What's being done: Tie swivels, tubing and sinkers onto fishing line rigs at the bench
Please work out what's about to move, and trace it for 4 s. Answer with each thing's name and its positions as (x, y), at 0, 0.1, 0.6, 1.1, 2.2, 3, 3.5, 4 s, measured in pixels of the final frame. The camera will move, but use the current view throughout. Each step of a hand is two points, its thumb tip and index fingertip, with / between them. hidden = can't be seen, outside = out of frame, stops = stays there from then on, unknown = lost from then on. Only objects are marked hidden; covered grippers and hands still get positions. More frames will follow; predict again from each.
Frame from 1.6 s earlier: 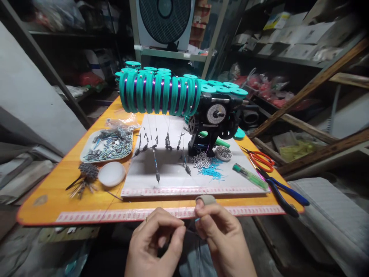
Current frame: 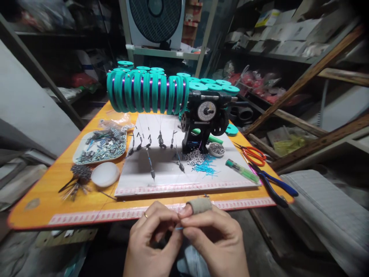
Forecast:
fishing line rig with blue tubing: (179, 228) (182, 224) (188, 219) (186, 216) (183, 221) (186, 228) hidden hidden
green lighter: (242, 172) (242, 172) (242, 172) (242, 172) (242, 172) (242, 172) (241, 197) (239, 238)
left hand: (184, 223)/(184, 226) (181, 222)/(183, 220) (180, 221)/(182, 221) (176, 220)/(180, 226) (172, 225)/(176, 235) (181, 230)/(187, 224) unknown
right hand: (182, 229)/(183, 225) (185, 221)/(185, 220) (193, 210)/(189, 216) (183, 217)/(183, 216) (179, 221)/(178, 224) (192, 220)/(185, 234) (228, 178)/(222, 169) (251, 216)/(226, 239)

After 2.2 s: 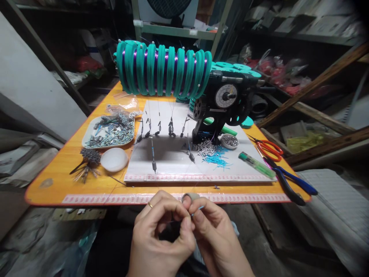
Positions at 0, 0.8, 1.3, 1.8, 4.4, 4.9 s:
fishing line rig with blue tubing: (196, 211) (201, 219) hidden hidden hidden hidden
green lighter: (257, 165) (257, 165) (255, 193) (253, 232) hidden hidden
left hand: (183, 214)/(188, 225) (193, 219)/(202, 215) unknown
right hand: (193, 212)/(191, 213) (208, 212)/(201, 225) (244, 171)/(236, 161) (270, 212)/(238, 231) unknown

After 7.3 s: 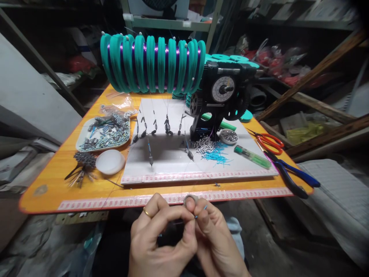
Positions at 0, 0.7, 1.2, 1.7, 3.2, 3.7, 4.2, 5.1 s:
fishing line rig with blue tubing: (197, 216) (189, 221) (186, 224) (184, 221) hidden hidden hidden (169, 200)
pink-handled needle tool: (269, 158) (269, 158) (269, 158) (269, 158) (269, 158) (276, 157) (282, 186) (228, 227)
blue and black pliers: (291, 172) (291, 172) (291, 172) (291, 172) (300, 171) (304, 173) stops
left hand: (185, 217)/(193, 219) (178, 221)/(183, 222) (173, 223)/(183, 230) (173, 221)/(180, 228) unknown
right hand: (200, 210)/(197, 217) (194, 213)/(194, 217) (187, 222)/(191, 221) (184, 226)/(189, 221) (290, 174)/(285, 161) (277, 161)/(276, 162) (282, 184)/(283, 182) (195, 220)/(201, 221)

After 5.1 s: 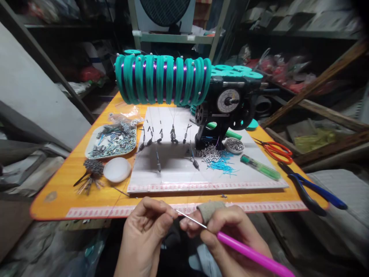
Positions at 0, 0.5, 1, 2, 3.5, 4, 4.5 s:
fishing line rig with blue tubing: (176, 213) (171, 220) (172, 222) (181, 221) (186, 220) (183, 219) (180, 218)
pink-handled needle tool: (239, 247) (238, 250) (229, 258) (285, 173) stops
left hand: (180, 212)/(164, 212) (171, 211)/(160, 211) (173, 214)/(158, 212) (186, 219)/(172, 222) unknown
right hand: (204, 237)/(209, 238) (195, 234)/(193, 235) (190, 240)/(185, 239) (223, 213)/(218, 194) (188, 220)/(188, 224) (239, 143)/(233, 146) (239, 154)/(234, 156)

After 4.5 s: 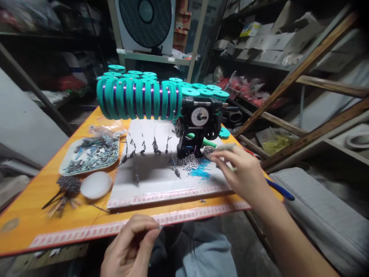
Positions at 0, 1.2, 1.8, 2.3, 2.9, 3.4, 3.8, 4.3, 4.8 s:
fishing line rig with blue tubing: (160, 227) (168, 245) (153, 213) (155, 197) (164, 195) (164, 196) (158, 197) (159, 197) (161, 226)
left hand: (153, 228)/(155, 232) (162, 244)/(166, 247) (139, 218)/(145, 219) (147, 199)/(150, 200) (150, 202)/(155, 200) (149, 201)/(155, 199) (144, 200)/(150, 200) (145, 200)/(151, 201) (145, 223)/(154, 223)
right hand: (211, 161)/(208, 163) (163, 250)/(172, 248) (170, 202)/(167, 208) (171, 207)/(163, 192) (195, 208)/(189, 190) (198, 207)/(192, 190) (197, 209)/(192, 190) (197, 208)/(192, 190) (170, 232)/(164, 217)

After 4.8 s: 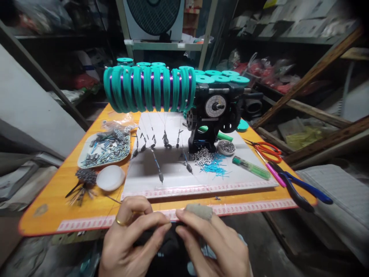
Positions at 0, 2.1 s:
right hand: (183, 230)/(177, 215) (199, 218)/(184, 208)

